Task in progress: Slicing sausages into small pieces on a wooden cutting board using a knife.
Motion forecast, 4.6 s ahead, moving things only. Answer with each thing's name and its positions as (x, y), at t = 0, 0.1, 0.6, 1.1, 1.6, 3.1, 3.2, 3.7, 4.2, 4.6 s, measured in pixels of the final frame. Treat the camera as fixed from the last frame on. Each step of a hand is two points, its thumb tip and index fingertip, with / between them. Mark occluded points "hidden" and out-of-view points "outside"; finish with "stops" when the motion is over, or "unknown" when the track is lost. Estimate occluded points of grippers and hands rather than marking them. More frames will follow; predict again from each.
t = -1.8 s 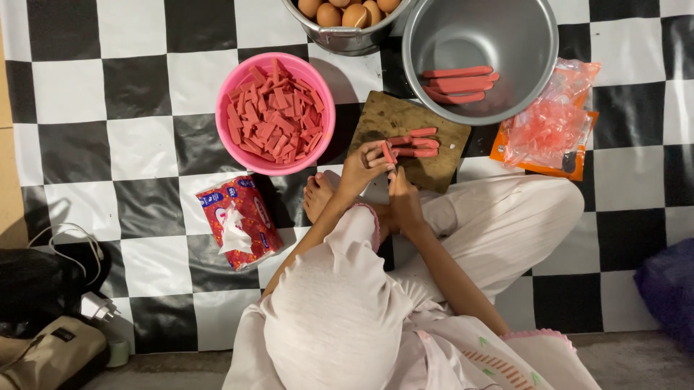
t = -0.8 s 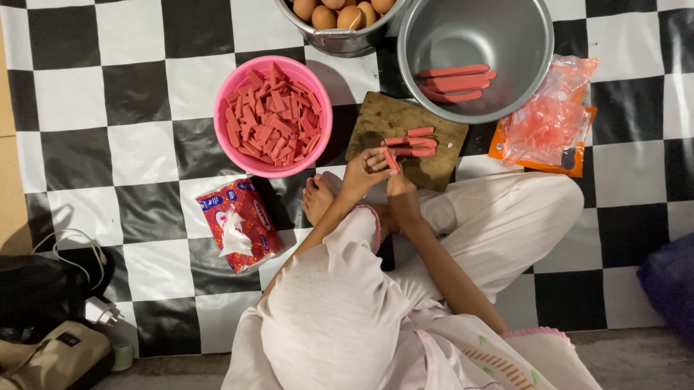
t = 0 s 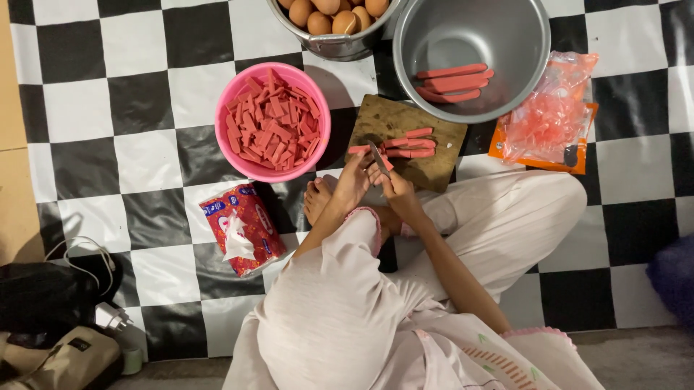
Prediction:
small kitchen knife: (378, 159) (377, 161) (403, 152) (408, 151) (409, 152) (436, 147) (440, 147) (389, 163) (389, 168) (389, 169)
pink sausage piece: (371, 155) (368, 152) (385, 156) (385, 156) hidden hidden hidden hidden hidden hidden
pink sausage piece: (399, 153) (399, 153) (399, 153) (399, 153) (399, 153) hidden hidden (377, 155) (381, 161) (381, 161)
left hand: (363, 152)/(370, 151) (364, 151)/(369, 150) (353, 149)/(351, 143) (341, 147)/(341, 144) (394, 152)/(370, 143) (404, 151)/(405, 151) (402, 150)/(404, 150) (381, 159)/(375, 150) (384, 160)/(378, 157) (385, 159)/(379, 158)
right hand: (381, 179)/(380, 182) (380, 180)/(376, 184) (403, 171)/(395, 176) (409, 170)/(401, 174) (407, 170)/(399, 174) (429, 164)/(416, 166) (431, 165)/(419, 167) (396, 184)/(397, 169) (395, 187)/(396, 174) (395, 189)/(397, 179)

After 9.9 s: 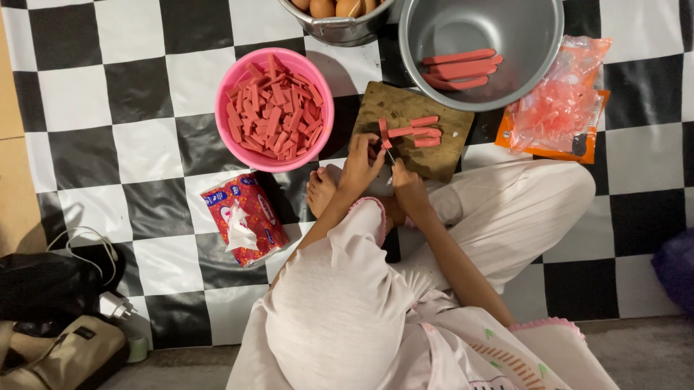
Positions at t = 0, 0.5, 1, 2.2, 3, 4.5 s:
small kitchen knife: (390, 157) (391, 157) (399, 159) (431, 140) (392, 156) (394, 158)
pink sausage piece: (400, 132) (400, 132) (400, 132) (400, 132) (382, 145) (386, 142)
left hand: (383, 151)/(375, 138) (391, 146)/(388, 136) (364, 122)/(363, 118) (312, 84)/(304, 72) (381, 144)/(375, 140) (384, 138)/(378, 130)
right hand: (393, 171)/(396, 163) (393, 172)/(396, 167) (400, 176)/(402, 181) (428, 157)/(420, 165) (395, 173)/(399, 170) (396, 176)/(398, 177)

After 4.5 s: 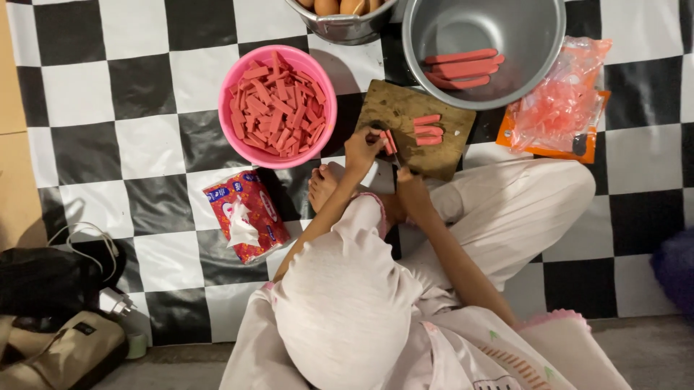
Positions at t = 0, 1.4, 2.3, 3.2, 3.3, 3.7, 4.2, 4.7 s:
small kitchen knife: (396, 158) (389, 150) (384, 157) (410, 139) (422, 137) (482, 142) (481, 142) (409, 143)
pink sausage piece: (426, 119) (426, 119) (426, 119) (426, 119) (426, 119) (426, 119) (435, 119) (387, 145)
left hand: (386, 138)/(380, 130) (379, 137)/(373, 131) (385, 140)/(375, 132) (398, 134)/(378, 125) (402, 147)/(391, 125) (333, 105)/(355, 110) (433, 120)/(433, 99) (386, 148)/(378, 146)
right hand: (398, 176)/(400, 177) (388, 158)/(392, 164) (390, 169)/(388, 174) (403, 154)/(396, 163) (414, 153)/(404, 156) (463, 152)/(448, 154) (465, 152)/(450, 152) (408, 163)/(408, 164)

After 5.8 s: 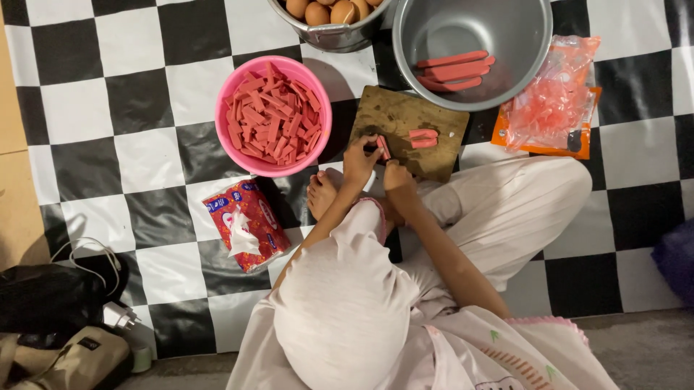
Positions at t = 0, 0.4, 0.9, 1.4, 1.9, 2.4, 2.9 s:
right hand: (392, 164)/(393, 172) (394, 184)/(399, 189) (387, 170)/(392, 176) (390, 166)/(393, 173) (387, 164)/(390, 174) (384, 169)/(386, 173) (377, 165)/(373, 182)

